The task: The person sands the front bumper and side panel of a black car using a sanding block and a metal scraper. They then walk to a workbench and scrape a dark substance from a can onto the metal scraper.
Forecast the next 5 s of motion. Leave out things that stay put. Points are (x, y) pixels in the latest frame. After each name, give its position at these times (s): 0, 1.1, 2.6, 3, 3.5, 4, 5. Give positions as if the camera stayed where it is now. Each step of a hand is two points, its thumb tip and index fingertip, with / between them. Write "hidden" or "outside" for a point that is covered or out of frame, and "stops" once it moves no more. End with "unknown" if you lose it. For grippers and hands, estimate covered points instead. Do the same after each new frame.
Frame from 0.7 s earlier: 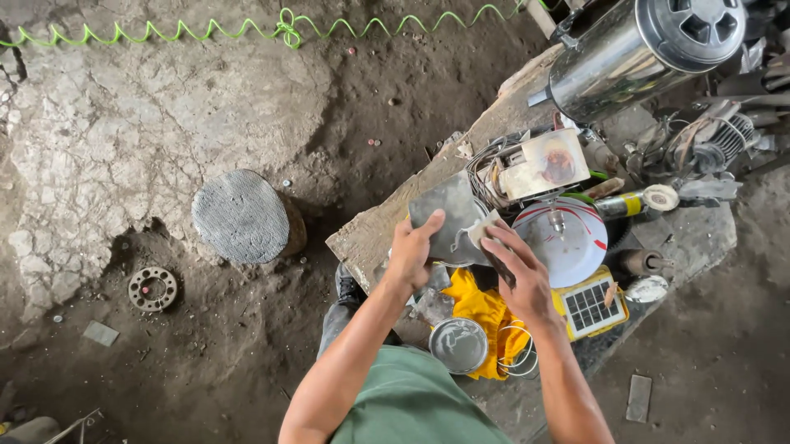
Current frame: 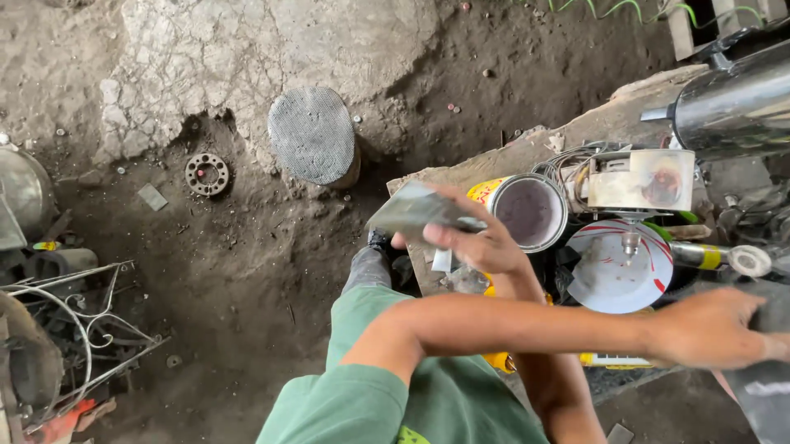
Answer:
wide square metal scraper plate: (763, 364) (596, 254) (504, 194) (525, 210) (569, 194) (527, 195) (424, 185)
small dark-handled putty scraper: (420, 212) (487, 220) (578, 236) (567, 243) (555, 247) (570, 246) (554, 219)
left hand: (787, 352)/(756, 328) (586, 247)/(581, 250) (502, 189)/(503, 197) (516, 199)/(519, 201) (565, 203)/(554, 203) (522, 187)/(526, 190) (413, 177)/(418, 179)
right hand: (434, 232)/(422, 195) (486, 238)/(501, 222) (580, 253)/(575, 226) (564, 278)/(564, 238) (539, 282)/(539, 241) (552, 271)/(562, 252) (510, 214)/(517, 213)

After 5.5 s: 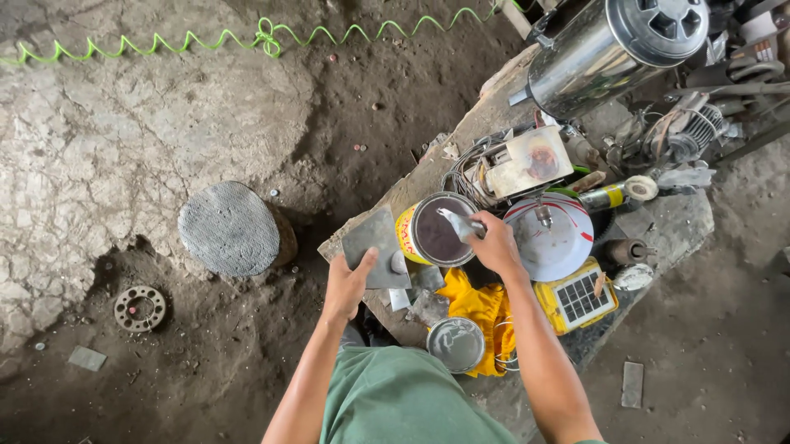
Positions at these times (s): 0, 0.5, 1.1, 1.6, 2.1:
wide square metal scraper plate: (377, 249) (421, 238) (440, 241) (409, 234) (409, 262)
small dark-handled putty scraper: (462, 224) (467, 253) (474, 258) (462, 275) (480, 261)
left hand: (375, 249)/(377, 252) (410, 234)/(419, 237) (436, 255)/(437, 252) (408, 242)/(411, 238) (399, 258)/(404, 252)
right hand: (469, 236)/(471, 219) (477, 279)/(459, 257) (489, 296)/(461, 262) (472, 309)/(453, 282) (480, 277)/(479, 249)

